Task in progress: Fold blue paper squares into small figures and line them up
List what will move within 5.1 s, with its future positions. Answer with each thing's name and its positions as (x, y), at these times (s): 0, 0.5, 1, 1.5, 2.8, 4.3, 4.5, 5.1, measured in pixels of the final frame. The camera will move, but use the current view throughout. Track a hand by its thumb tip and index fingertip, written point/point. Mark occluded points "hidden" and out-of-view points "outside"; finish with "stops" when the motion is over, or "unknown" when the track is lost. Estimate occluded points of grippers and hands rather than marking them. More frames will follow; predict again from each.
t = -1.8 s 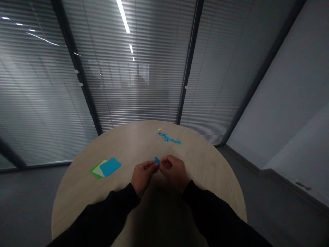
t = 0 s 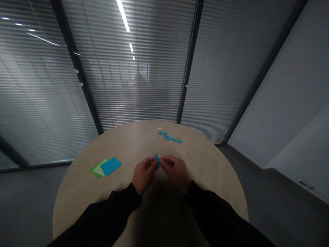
folded blue paper: (157, 159) (159, 162) (159, 161) (160, 161) (164, 159) (158, 159) stops
left hand: (159, 161)/(160, 161) (161, 163)/(161, 165) (161, 164)/(161, 166) (163, 165)/(163, 169) (161, 164)/(163, 170) (156, 162)/(156, 163) stops
right hand: (160, 160)/(158, 161) (160, 162)/(160, 163) (160, 160)/(160, 163) (160, 161)/(161, 165) (160, 160)/(163, 167) (158, 163)/(158, 164) (158, 163)/(157, 164) (159, 163)/(158, 159)

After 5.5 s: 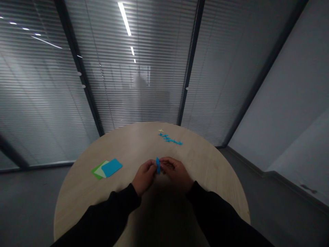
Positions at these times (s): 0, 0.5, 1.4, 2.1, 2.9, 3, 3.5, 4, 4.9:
folded blue paper: (158, 165) (158, 165) (159, 162) (158, 163) (156, 161) (156, 162) (158, 162) (158, 161) (156, 159)

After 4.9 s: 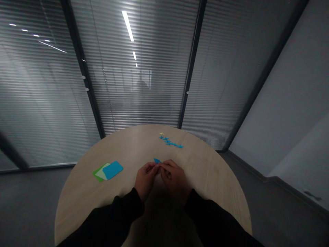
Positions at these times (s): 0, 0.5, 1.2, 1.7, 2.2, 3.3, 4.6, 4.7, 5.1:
folded blue paper: (157, 161) (159, 164) (160, 165) (160, 163) (160, 166) (163, 168) (160, 164) stops
left hand: (160, 165)/(160, 166) (160, 167)/(160, 169) (161, 168)/(162, 167) (160, 166)/(161, 167) (161, 166)/(160, 170) (167, 172)/(166, 178) (160, 165)/(160, 167) stops
right hand: (161, 168)/(156, 165) (162, 167)/(161, 165) (162, 168)/(160, 164) (162, 165)/(161, 165) (161, 167)/(161, 167) (162, 166)/(163, 167) (164, 163)/(165, 165) (163, 164)/(165, 166) (162, 166)/(163, 169)

